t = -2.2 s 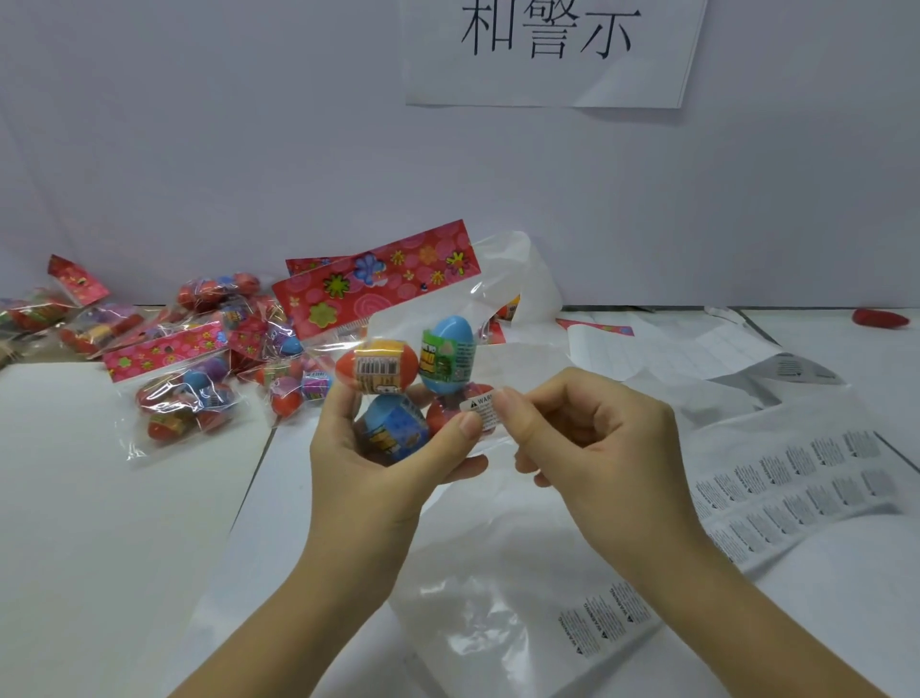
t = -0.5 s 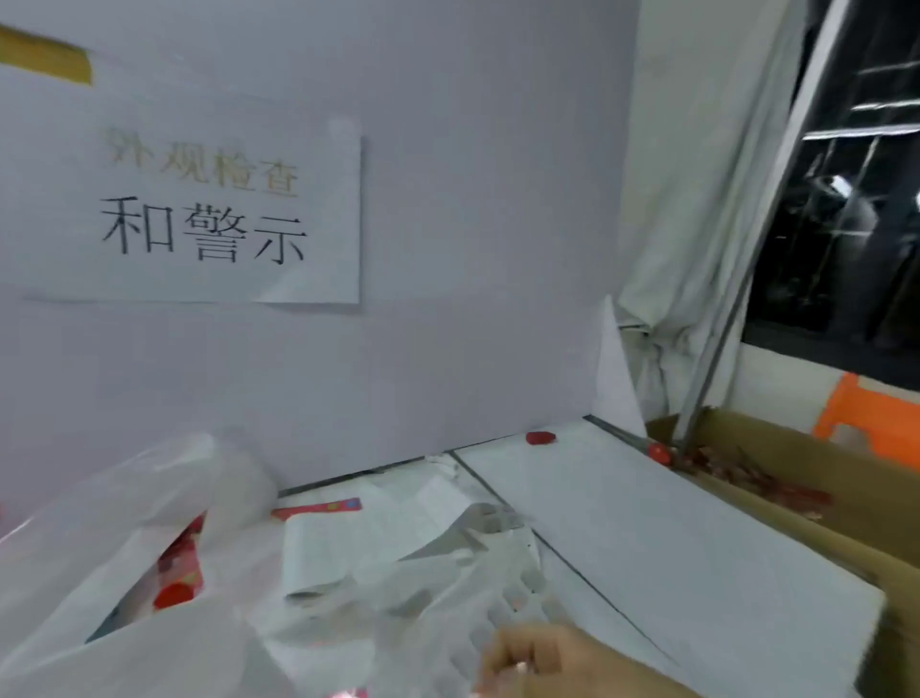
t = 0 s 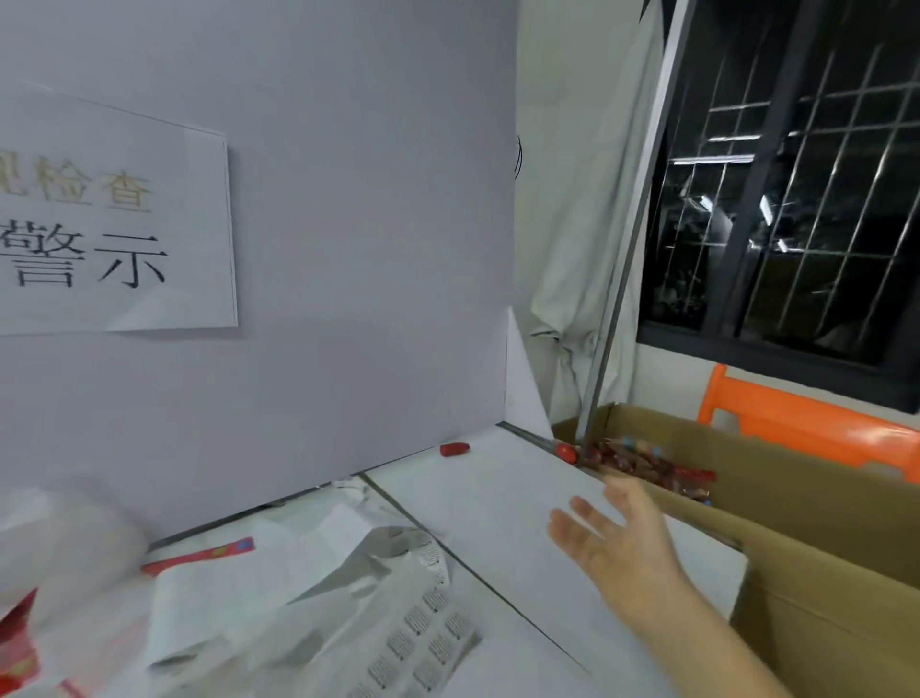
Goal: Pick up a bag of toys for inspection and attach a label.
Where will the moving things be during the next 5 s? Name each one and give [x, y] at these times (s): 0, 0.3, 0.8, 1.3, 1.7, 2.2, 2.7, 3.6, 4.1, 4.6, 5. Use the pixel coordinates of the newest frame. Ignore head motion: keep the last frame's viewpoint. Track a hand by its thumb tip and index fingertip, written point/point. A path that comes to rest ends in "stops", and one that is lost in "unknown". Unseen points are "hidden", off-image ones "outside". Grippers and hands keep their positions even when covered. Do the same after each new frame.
long white strip of warning labels: [402, 640] [402, 640] [402, 640] [345, 693] outside outside [88, 640] [135, 558] outside outside outside

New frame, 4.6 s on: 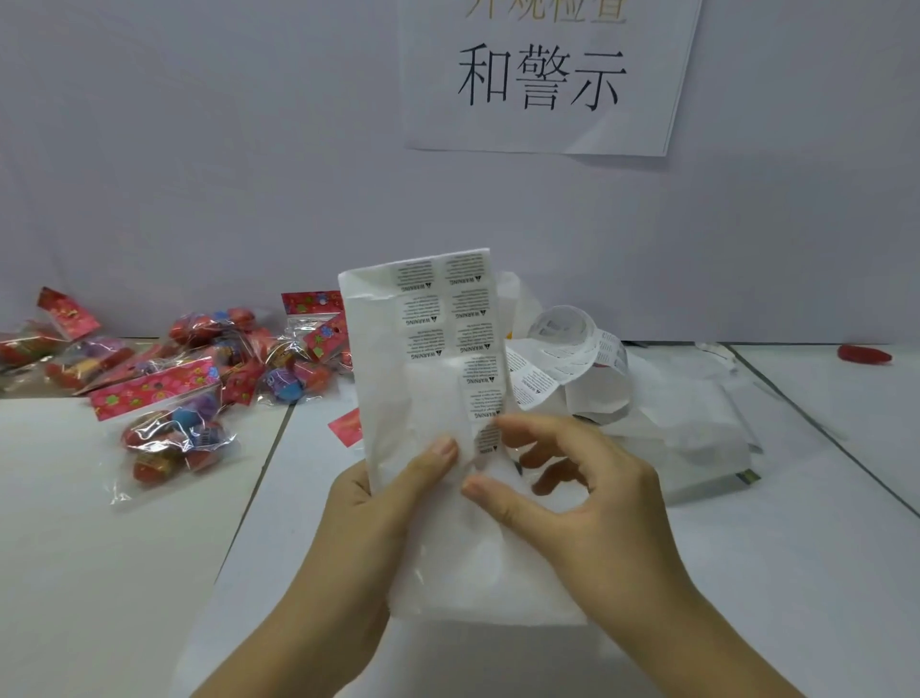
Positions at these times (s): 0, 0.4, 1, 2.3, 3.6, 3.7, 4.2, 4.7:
clear bag of toy eggs with red header: [349, 430] [370, 424] [360, 424] [403, 417] [455, 379] [482, 366] [482, 357] [433, 393]
long white strip of warning labels: [438, 374] [468, 377] [456, 388] [673, 421] stops
small white warning label: [487, 438] [495, 441] [549, 412] [460, 453] [580, 336] [602, 331] [598, 322] [569, 334]
left hand: [456, 452]/[482, 431] [471, 460]/[499, 445] [462, 453]/[469, 445] [461, 464]/[462, 452] [437, 432]/[422, 373] [432, 442]/[449, 421] [413, 426]/[431, 415] [466, 449]/[458, 404]
right hand: [464, 494]/[490, 429] [485, 466]/[480, 468] [554, 417]/[537, 424] [522, 427]/[472, 430] [509, 445]/[576, 336] [539, 434]/[597, 332] [541, 431]/[598, 313] [503, 462]/[565, 322]

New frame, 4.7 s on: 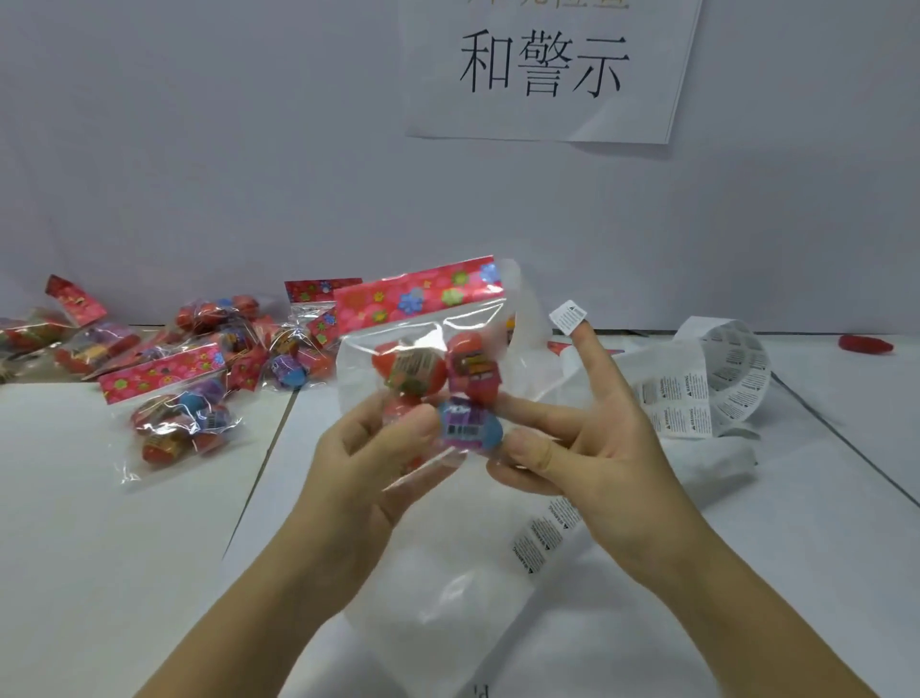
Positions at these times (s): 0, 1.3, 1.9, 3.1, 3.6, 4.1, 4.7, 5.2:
clear bag of toy eggs with red header: [434, 371] [417, 377] [422, 396] [408, 387] [410, 385] [410, 386] [431, 391] [428, 390]
small white warning label: [568, 317] [578, 311] [622, 328] [493, 435] [488, 432] [489, 434] [500, 449] [501, 445]
left hand: [465, 423]/[458, 384] [453, 397]/[450, 386] [468, 444]/[468, 400] [510, 466]/[453, 391] [504, 461]/[446, 388] [515, 473]/[454, 389] [499, 475]/[464, 399] [502, 480]/[473, 401]
right hand: [501, 441]/[565, 306] [481, 441]/[584, 312] [495, 458]/[596, 320] [508, 432]/[493, 429] [508, 436]/[486, 426] [505, 439]/[495, 419] [516, 414]/[507, 443] [549, 401]/[532, 449]

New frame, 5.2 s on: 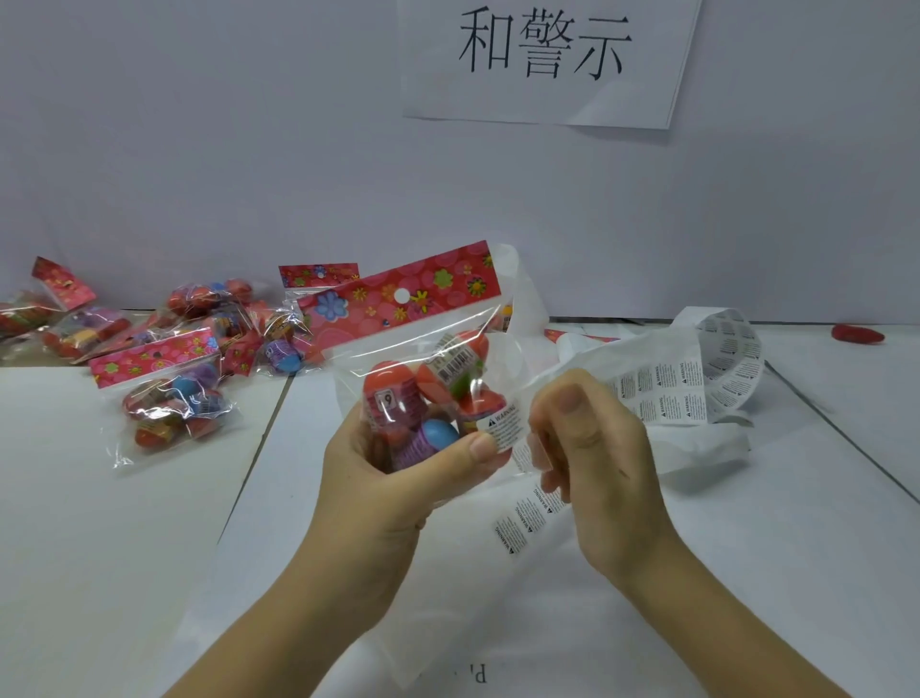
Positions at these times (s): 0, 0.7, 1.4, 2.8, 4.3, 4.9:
clear bag of toy eggs with red header: [427, 371] [448, 388] [472, 393] [421, 346] hidden hidden
small white warning label: [500, 427] [511, 439] [515, 463] hidden hidden hidden
left hand: [502, 461]/[472, 383] [427, 392]/[477, 383] [499, 466]/[501, 421] [363, 361]/[368, 346] unknown
right hand: [550, 382]/[531, 433] [529, 397]/[524, 429] [510, 336]/[489, 346] [473, 387]/[486, 327] unknown

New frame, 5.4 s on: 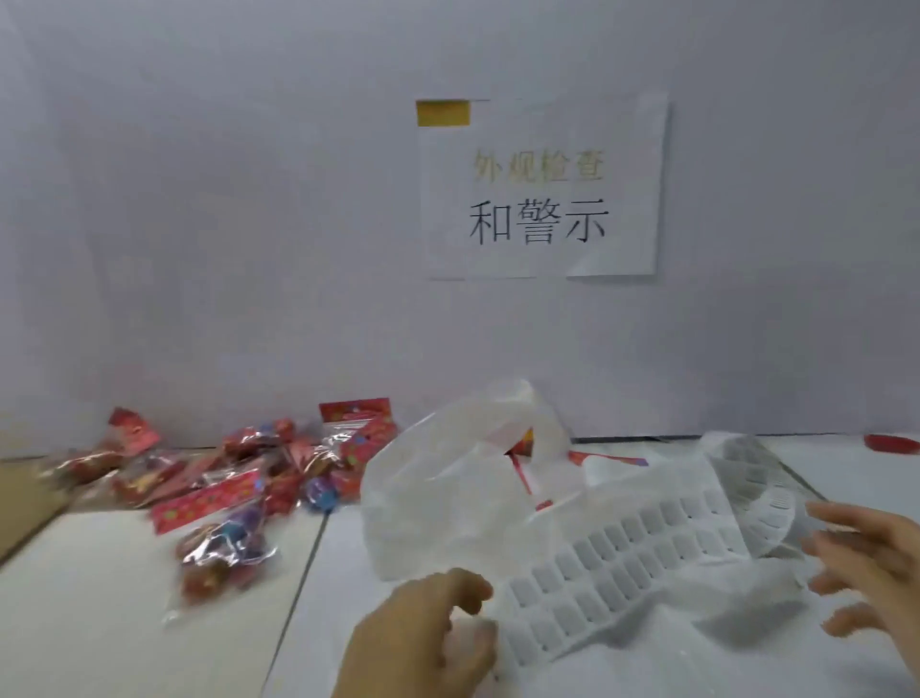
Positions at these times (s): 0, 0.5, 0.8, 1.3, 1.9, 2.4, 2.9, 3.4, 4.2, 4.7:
clear bag of toy eggs with red header: [218, 544] [218, 544] [206, 525] [408, 529] [461, 538] [464, 541] [466, 544] [487, 546] [443, 582] [492, 526]

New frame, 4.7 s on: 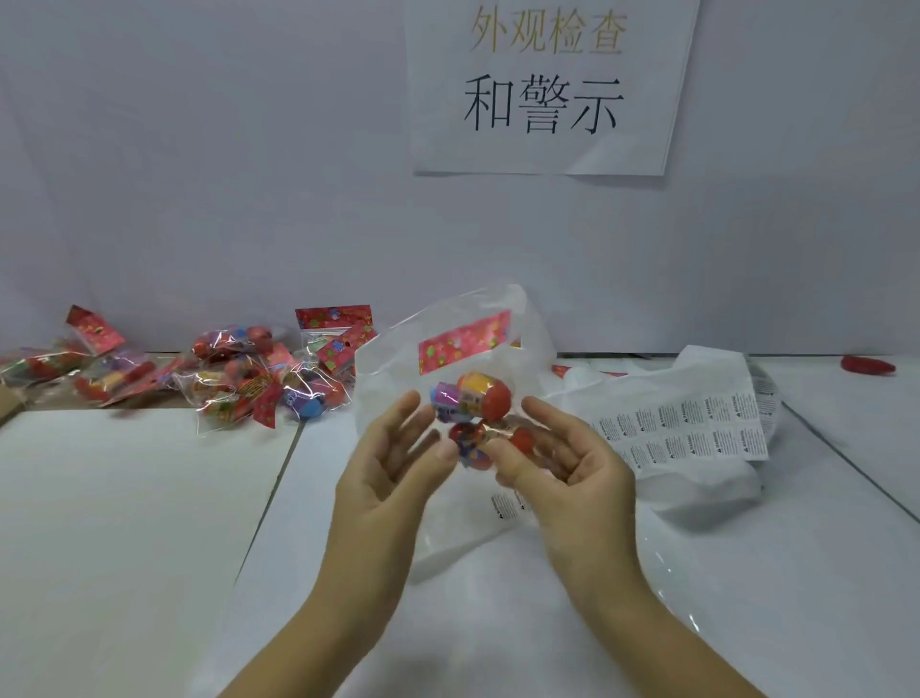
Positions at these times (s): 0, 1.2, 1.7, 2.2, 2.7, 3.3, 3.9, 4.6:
clear bag of toy eggs with red header: [474, 400] [385, 395] [378, 402] [419, 439] [436, 483] [349, 437] [401, 508] [407, 504]
long white strip of warning labels: [640, 432] [623, 443] [560, 451] [550, 447] [516, 513] [453, 461] [472, 448] [474, 442]
left hand: [481, 454]/[425, 390] [394, 423]/[404, 404] [399, 426]/[388, 397] [417, 458]/[439, 423] [484, 495]/[467, 423] [445, 452]/[428, 458] [452, 450]/[419, 391] [436, 448]/[401, 402]
right hand: [485, 447]/[517, 396] [505, 479]/[499, 411] [487, 568]/[466, 445] [465, 533]/[481, 429] [505, 463]/[491, 451] [495, 443]/[478, 419] [441, 482]/[467, 443] [477, 450]/[476, 460]

